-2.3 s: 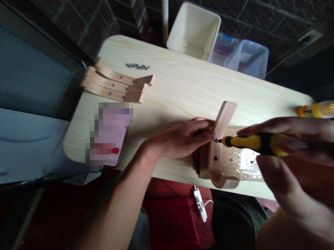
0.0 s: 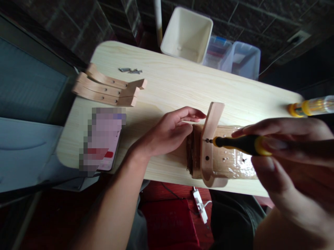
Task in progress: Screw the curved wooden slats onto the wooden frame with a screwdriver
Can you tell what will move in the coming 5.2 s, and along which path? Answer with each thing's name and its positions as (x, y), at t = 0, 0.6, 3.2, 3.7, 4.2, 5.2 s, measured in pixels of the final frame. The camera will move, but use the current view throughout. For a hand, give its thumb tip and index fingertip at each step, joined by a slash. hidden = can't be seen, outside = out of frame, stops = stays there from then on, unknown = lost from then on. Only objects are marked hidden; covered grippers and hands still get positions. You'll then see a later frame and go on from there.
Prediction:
yellow and black screwdriver: (244, 144) (240, 143) hidden hidden hidden (229, 143)
left hand: (200, 127)/(205, 119) (209, 158)/(212, 131) (205, 134)/(214, 135) (205, 134)/(213, 134) stops
right hand: (247, 160)/(271, 142) (240, 159)/(262, 142) unknown

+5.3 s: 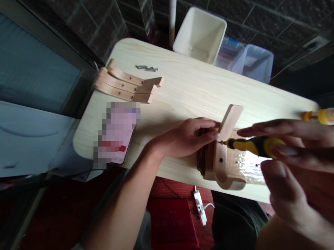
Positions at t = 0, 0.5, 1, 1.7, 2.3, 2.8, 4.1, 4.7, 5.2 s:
yellow and black screwdriver: (256, 146) (259, 144) (260, 146) (264, 146) (266, 146) (267, 149) (261, 145) (263, 144) (263, 149)
left hand: (224, 135)/(227, 135) (225, 134)/(224, 139) (224, 133)/(224, 136) (222, 133)/(226, 133) (205, 155)/(214, 125) (208, 187)/(213, 126) (203, 177)/(213, 126) (209, 183)/(216, 128) (218, 136)/(218, 139)
right hand: (252, 163)/(278, 150) (255, 161)/(285, 150) (261, 165)/(288, 157) unknown

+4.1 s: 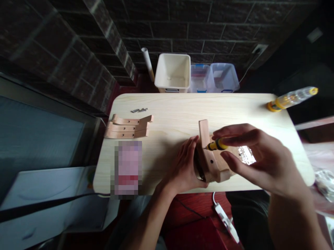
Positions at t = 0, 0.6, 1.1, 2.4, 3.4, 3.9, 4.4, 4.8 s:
left hand: (206, 182)/(198, 138) (209, 184)/(200, 139) (202, 144)/(204, 146) (202, 144)/(204, 149) (202, 144)/(204, 146) (202, 145)/(205, 148) (202, 144)/(205, 146) (203, 144)/(205, 145)
right hand: (224, 159)/(224, 150) (228, 157)/(229, 145) (229, 162)/(233, 149) (227, 166)/(233, 154) (226, 161)/(232, 151) (228, 161)/(231, 151) (227, 163)/(226, 152) (228, 161)/(229, 150)

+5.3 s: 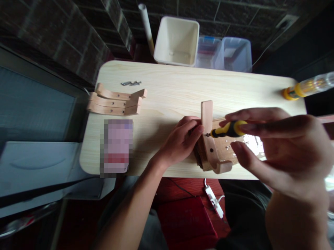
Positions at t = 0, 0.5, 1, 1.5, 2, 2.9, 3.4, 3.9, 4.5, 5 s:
right hand: (231, 152)/(241, 134) (233, 149)/(237, 133) (233, 149)/(240, 134) (230, 150)/(243, 137) (231, 149)/(245, 136) (226, 148)/(239, 137) (226, 150)/(238, 138) (226, 151)/(237, 137) (227, 152)/(239, 138) (228, 149)/(239, 137)

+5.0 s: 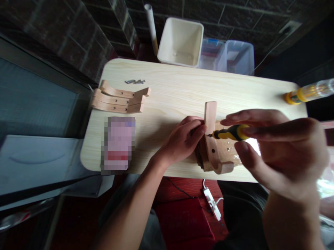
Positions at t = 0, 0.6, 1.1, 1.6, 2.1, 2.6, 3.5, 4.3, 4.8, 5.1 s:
right hand: (232, 150)/(244, 137) (234, 149)/(250, 133) (231, 150)/(248, 136) (232, 150)/(247, 137) (233, 150)/(252, 136) (234, 151)/(250, 137) (235, 151)/(252, 136) (229, 149)/(243, 130) (227, 149)/(241, 131) (232, 152)/(249, 136)

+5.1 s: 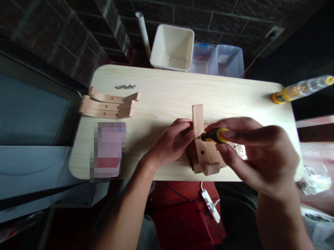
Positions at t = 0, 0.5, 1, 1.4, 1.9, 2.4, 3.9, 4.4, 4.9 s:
yellow and black screwdriver: (214, 135) (217, 130) (288, 117) outside (286, 118) (214, 137) (212, 154) hidden hidden
curved wooden slat: (200, 141) (200, 141) (199, 140) (189, 137) (191, 133) stops
taped brown cardboard base: (216, 148) (216, 148) (227, 143) (218, 144) (219, 144) (212, 145) (212, 142) stops
left hand: (197, 131)/(196, 135) (197, 132)/(199, 131) (201, 130)/(199, 132) (191, 121)/(190, 121) (191, 116)/(192, 121) (193, 156)/(190, 117) (194, 156)/(193, 119) stops
right hand: (216, 154)/(224, 138) (218, 149)/(235, 128) (278, 126)/outside unknown

